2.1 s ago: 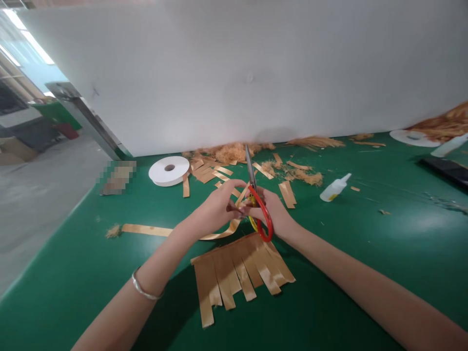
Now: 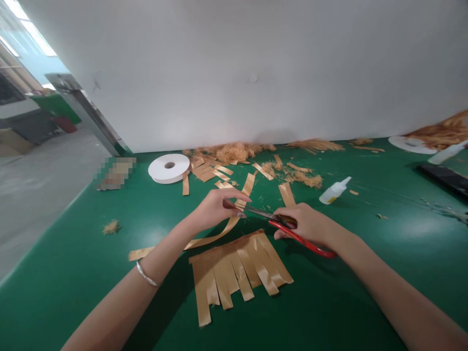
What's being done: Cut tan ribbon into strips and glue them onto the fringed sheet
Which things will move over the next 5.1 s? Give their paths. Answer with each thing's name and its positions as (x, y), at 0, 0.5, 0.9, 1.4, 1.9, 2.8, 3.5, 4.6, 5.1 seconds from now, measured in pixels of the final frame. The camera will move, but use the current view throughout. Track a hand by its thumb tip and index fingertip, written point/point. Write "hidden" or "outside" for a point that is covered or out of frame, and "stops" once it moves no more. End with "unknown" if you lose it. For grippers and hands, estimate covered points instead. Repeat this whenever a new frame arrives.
red and yellow scissors: (284, 225) (284, 226) (283, 225) (284, 224) (284, 202) (282, 193) (292, 216) (283, 225) (295, 215)
tan satin ribbon length: (208, 240) (209, 242) (208, 244) (204, 245) (202, 248) (212, 241) (212, 239) (219, 244) (215, 245)
left hand: (242, 213)/(251, 203) (244, 215)/(253, 205) (246, 216)/(252, 204) (238, 211)/(243, 198) (237, 212)/(233, 189) (241, 212)/(244, 204) (233, 209)/(240, 191) (241, 218)/(252, 199) (236, 211)/(239, 188)
right hand: (272, 236)/(276, 228) (272, 235)/(277, 229) (272, 235)/(278, 230) (273, 232)/(279, 229) (270, 213)/(273, 203) (269, 200)/(275, 187) (279, 227)/(283, 220) (270, 238)/(275, 232) (280, 223)/(282, 217)

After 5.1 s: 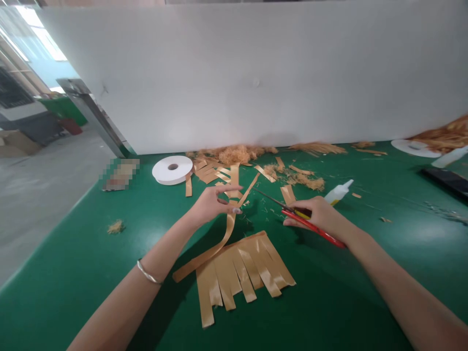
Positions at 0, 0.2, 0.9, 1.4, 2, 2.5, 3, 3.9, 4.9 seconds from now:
red and yellow scissors: (298, 216) (295, 203) (262, 193) (279, 180) (290, 209) (285, 224) (283, 223) (287, 207) (271, 192)
tan satin ribbon length: (219, 246) (212, 252) (217, 246) (232, 240) (226, 228) (229, 229) (232, 231) (229, 237) (239, 227)
left hand: (239, 212)/(242, 189) (237, 213)/(236, 188) (246, 212)/(239, 195) (246, 219)/(250, 215) (236, 210)/(241, 198) (240, 213)/(247, 198) (246, 217)/(254, 203) (240, 213)/(234, 188) (248, 220)/(254, 220)
right hand: (283, 224)/(285, 219) (282, 213)/(285, 205) (245, 207)/(251, 189) (259, 190)/(269, 177) (278, 217)/(282, 205) (274, 234)/(278, 226) (272, 234)/(276, 227) (273, 216)/(275, 207) (256, 200)/(262, 189)

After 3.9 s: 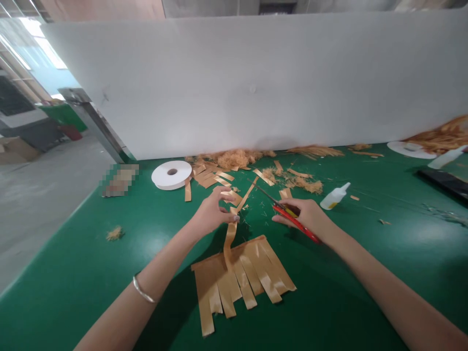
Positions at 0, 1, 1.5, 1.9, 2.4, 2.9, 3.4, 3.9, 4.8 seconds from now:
red and yellow scissors: (287, 212) (270, 196) (280, 199) (280, 220) (280, 228) (280, 227) (281, 227) (281, 226) (286, 226)
tan satin ribbon length: (229, 243) (239, 232) (231, 209) (223, 201) (238, 210) (240, 212) (239, 213) (238, 213) (231, 216)
left hand: (239, 219)/(233, 193) (248, 225)/(253, 225) (236, 213)/(241, 200) (226, 207)/(232, 193) (239, 220)/(249, 206) (242, 221)/(253, 207) (242, 221)/(252, 207) (242, 222)/(251, 206) (238, 216)/(241, 197)
right hand: (272, 220)/(274, 211) (255, 205)/(261, 194) (273, 207)/(277, 195) (269, 229)/(273, 219) (269, 239)/(270, 228) (269, 240)/(271, 230) (270, 239)/(272, 231) (272, 238)/(273, 231) (274, 235)/(279, 232)

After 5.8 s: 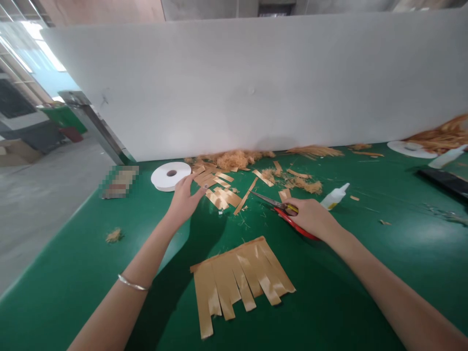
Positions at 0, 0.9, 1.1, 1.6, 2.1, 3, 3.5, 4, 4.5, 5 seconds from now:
left hand: (205, 186)/(200, 174) (215, 198)/(209, 198) (212, 195)/(208, 190) (228, 220)/(231, 202) (211, 224)/(217, 212) (209, 195)/(212, 184) (217, 223)/(221, 208) (205, 225)/(212, 216) (206, 217)/(197, 213) (204, 212)/(205, 209)
right hand: (286, 210)/(282, 207) (288, 208)/(285, 198) (287, 209)/(288, 200) (285, 209)/(290, 202) (277, 202)/(276, 208) (234, 200)/(228, 197) (233, 212)/(226, 206) (212, 195)/(210, 193) (230, 206)/(225, 204) (331, 200)/(361, 187)

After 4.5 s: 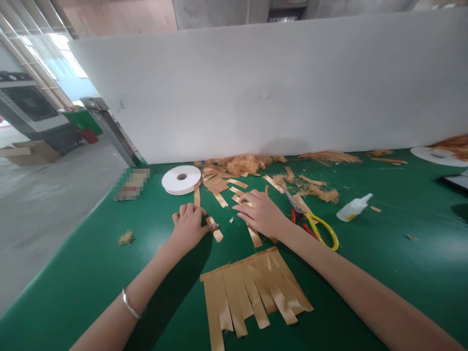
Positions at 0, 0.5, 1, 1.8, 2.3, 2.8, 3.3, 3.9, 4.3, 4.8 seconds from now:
white glue bottle: (353, 209) (353, 209) (351, 205) (277, 246) (292, 261) (307, 250) (303, 248) (293, 257) (288, 232) (258, 221)
tan fringed ribbon sheet: (253, 292) (253, 292) (253, 292) (257, 294) (264, 314) (275, 321) (275, 321) (274, 299) (271, 280) (270, 280)
short tan ribbon strip: (215, 229) (216, 227) (260, 266) (228, 276) (213, 324) (228, 320) (228, 320) (227, 301) (230, 281) (230, 279)
left hand: (216, 222)/(207, 217) (216, 218)/(216, 214) (253, 275)/(262, 259) (224, 271)/(234, 271) (220, 283)/(223, 286) (231, 265)/(252, 260) (227, 259)/(247, 249) (218, 265)/(240, 265) (218, 251)/(235, 245) (209, 259)/(226, 250)
right hand: (241, 213)/(235, 210) (350, 210)/(385, 197) (339, 202)/(339, 205) (276, 252)/(273, 248) (283, 271)/(290, 267) (293, 259)/(301, 257) (290, 258)/(298, 257) (290, 270)/(297, 265) (286, 241)/(288, 232) (254, 225)/(254, 217)

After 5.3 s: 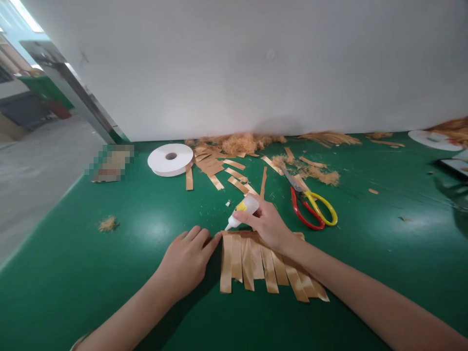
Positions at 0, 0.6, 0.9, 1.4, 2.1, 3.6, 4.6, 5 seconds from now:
right hand: (233, 214)/(243, 216) (230, 217)/(244, 220) (228, 219)/(245, 223) (229, 220)/(247, 225) (229, 217)/(253, 220) (228, 211)/(232, 213) (236, 206)/(238, 204) (234, 212)/(235, 209)

